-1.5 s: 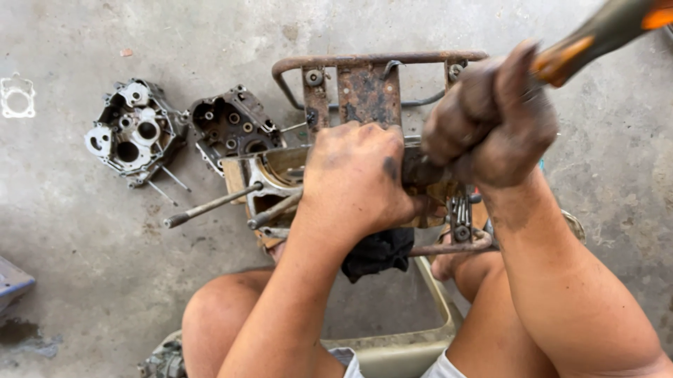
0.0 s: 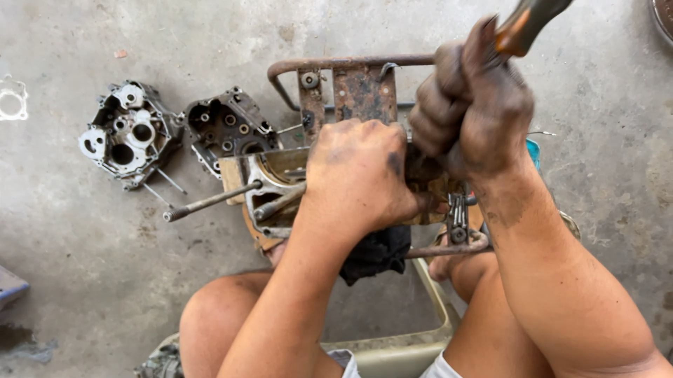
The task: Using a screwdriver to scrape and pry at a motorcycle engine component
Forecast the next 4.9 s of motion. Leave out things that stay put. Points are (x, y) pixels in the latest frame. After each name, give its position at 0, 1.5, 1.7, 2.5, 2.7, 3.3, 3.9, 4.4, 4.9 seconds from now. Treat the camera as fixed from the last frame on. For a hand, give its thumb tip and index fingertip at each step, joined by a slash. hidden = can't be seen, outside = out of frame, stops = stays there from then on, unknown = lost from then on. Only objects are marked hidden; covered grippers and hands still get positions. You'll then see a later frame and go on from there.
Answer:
orange and grey handled screwdriver: (507, 44) (506, 43) (518, 50) (522, 34) (541, 24) (528, 42) (523, 42) (615, 83) (587, 91)
left hand: (430, 187)/(389, 164) (414, 185)/(383, 172) (419, 191)/(384, 173) (427, 199)/(392, 169) (435, 209)/(389, 170) (428, 207)/(385, 176) (427, 197)/(389, 175) (433, 211)/(385, 173) (429, 204)/(382, 171)
right hand: (502, 25)/(472, 97) (484, 33)/(478, 106) (496, 42)/(488, 110) (496, 25)/(475, 102) (526, 3)/(501, 87) (516, 23)/(487, 101) (504, 25)/(479, 102) (628, 51)/(551, 107) (594, 60)/(524, 119)

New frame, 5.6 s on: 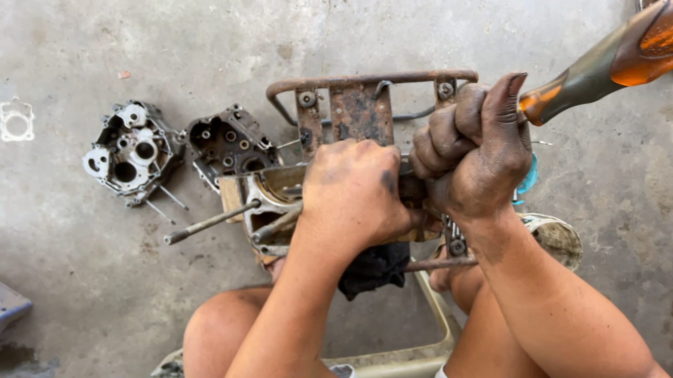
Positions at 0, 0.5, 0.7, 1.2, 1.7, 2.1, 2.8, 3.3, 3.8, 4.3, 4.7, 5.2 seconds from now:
orange and grey handled screwdriver: (533, 107) (512, 59) (535, 54) (532, 62) (517, 130) (510, 124) (505, 123) (509, 151) (487, 167) (467, 202) (506, 167) (475, 151)
engine crankcase with two long studs: (347, 203) (347, 203) (345, 204) (346, 206) (340, 216) (338, 217) (340, 219) (335, 215) (329, 214) (330, 212) (329, 200) (329, 197)
left hand: (419, 207)/(377, 186) (425, 223)/(379, 187) (427, 230)/(378, 188) (428, 231)/(380, 190) (389, 214)/(363, 180) (370, 234)/(373, 178) (364, 166)/(353, 153) (360, 153)/(349, 166) (359, 155)/(347, 167) (365, 158)/(354, 161) (383, 137)/(365, 151) (397, 135)/(366, 151)
right hand: (528, 79)/(489, 143) (506, 38)/(483, 113) (537, 32)/(500, 103) (529, 42)/(492, 115) (508, 117)/(473, 174) (501, 109)/(473, 163) (492, 104)/(465, 160) (503, 130)/(462, 179) (471, 155)/(449, 197) (446, 207)/(440, 236) (502, 158)/(473, 191) (463, 147)/(452, 193)

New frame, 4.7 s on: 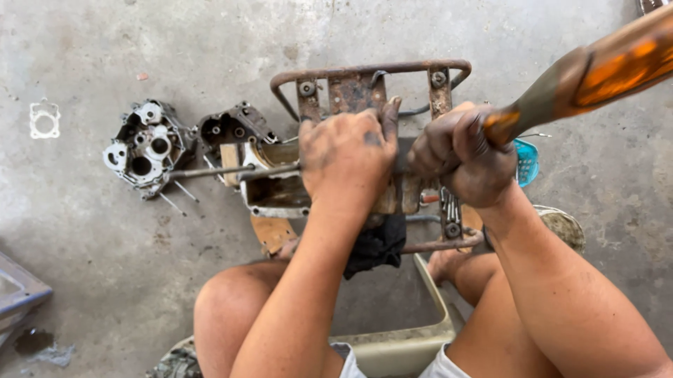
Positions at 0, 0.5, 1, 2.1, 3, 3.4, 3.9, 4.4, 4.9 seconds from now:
orange and grey handled screwdriver: (498, 127) (472, 119) (483, 123) (493, 99) (499, 113) (494, 95) (494, 54) (519, 104) (498, 91)
engine crankcase with two long studs: (336, 178) (337, 175) (334, 172) (334, 174) (337, 173) (340, 173) (353, 157) stops
left hand: (387, 117)/(370, 131) (400, 114)/(371, 132) (395, 109)/(370, 130) (395, 109)/(372, 126) (409, 105)/(369, 129) (410, 104)/(375, 117) (399, 195)/(400, 108) (403, 188)/(409, 106) (407, 185)/(408, 108)
right hand: (491, 112)/(471, 159) (458, 112)/(452, 165) (470, 110)/(461, 167) (481, 84)/(468, 143) (483, 100)/(469, 156) (480, 84)/(468, 140) (534, 61)/(475, 82) (568, 117)/(490, 140) (530, 104)/(475, 135)

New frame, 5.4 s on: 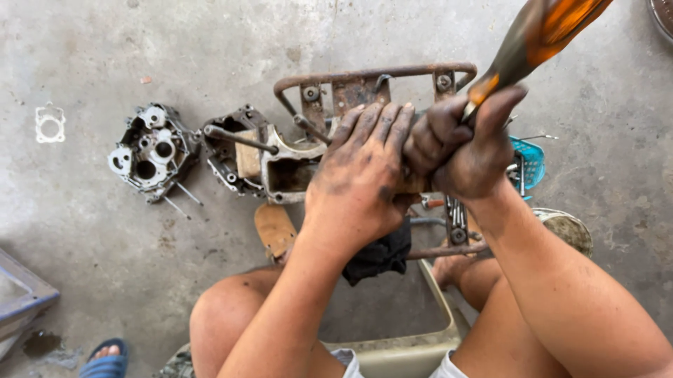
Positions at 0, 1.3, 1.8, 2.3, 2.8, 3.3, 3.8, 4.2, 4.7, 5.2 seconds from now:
orange and grey handled screwdriver: (481, 92) (492, 89) (497, 58) (472, 83) (500, 68) (483, 81) (515, 62) (469, 35) (460, 46) (454, 57)
left hand: (403, 185)/(405, 107) (409, 180)/(403, 99) (410, 182)/(406, 99) (413, 179)/(406, 97) (424, 187)/(404, 99) stops
right hand: (524, 93)/(470, 143) (524, 98)/(474, 142) (530, 67)/(480, 112) (507, 85)/(467, 138) (524, 83)/(481, 126) (510, 90)/(475, 136) (557, 71)/(498, 121) (498, 41)/(457, 76) (491, 48)/(459, 104) (479, 58)/(460, 114)

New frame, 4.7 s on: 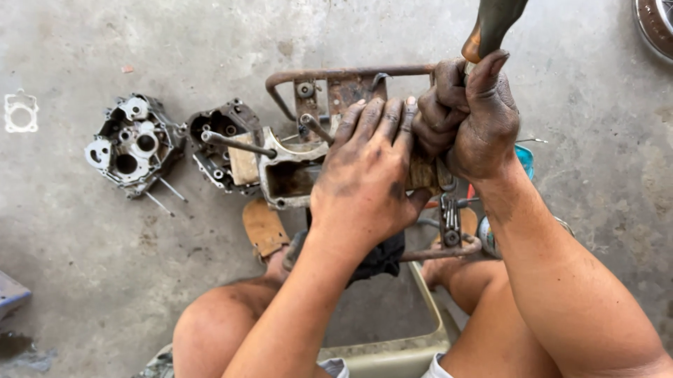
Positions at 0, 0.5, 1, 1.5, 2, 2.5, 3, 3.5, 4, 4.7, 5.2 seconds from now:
orange and grey handled screwdriver: (474, 50) (468, 62) (481, 51) (474, 55) (527, 54) (486, 61) (502, 36) (525, 33) (547, 109) (506, 66) (507, 47)
left hand: (423, 192)/(405, 116) (421, 190)/(407, 109) (422, 190)/(410, 110) (423, 184)/(412, 109) (422, 187)/(407, 111) (426, 189)/(411, 108) (425, 189)/(410, 108) (425, 192)/(409, 104) (424, 188)/(408, 104) (415, 196)/(406, 99) (385, 175)/(332, 160)
right hand: (510, 55)/(468, 110) (496, 64)/(468, 121) (510, 60)/(471, 114) (504, 58)/(470, 117) (549, 72)/(497, 115) (512, 69)/(481, 121) (541, 41)/(493, 102) (575, 35)/(517, 92) (566, 136)/(496, 147) (547, 75)/(487, 126) (536, 68)/(480, 78)

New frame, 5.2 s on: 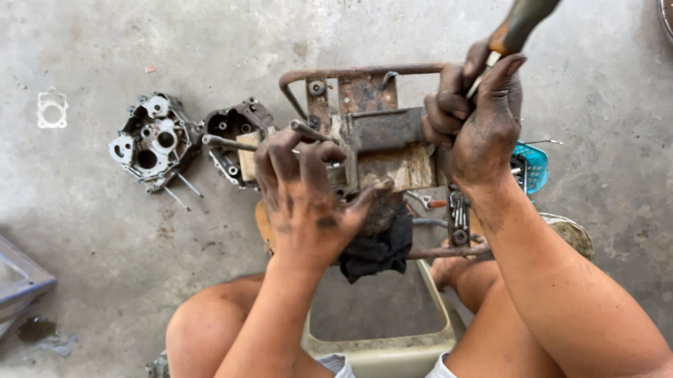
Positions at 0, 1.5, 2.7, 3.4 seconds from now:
orange and grey handled screwdriver: (500, 46) (533, 68) (539, 136) (533, 126)
engine crankcase with two long studs: (355, 153) (356, 138) (365, 135) (368, 138)
left hand: (385, 172)/(333, 157) (387, 176)/(359, 80) (390, 176)/(358, 75) (382, 180)/(362, 80)
right hand: (526, 66)/(475, 77) (571, 90)/(503, 119) (472, 137)/(471, 128) (462, 129)/(468, 130)

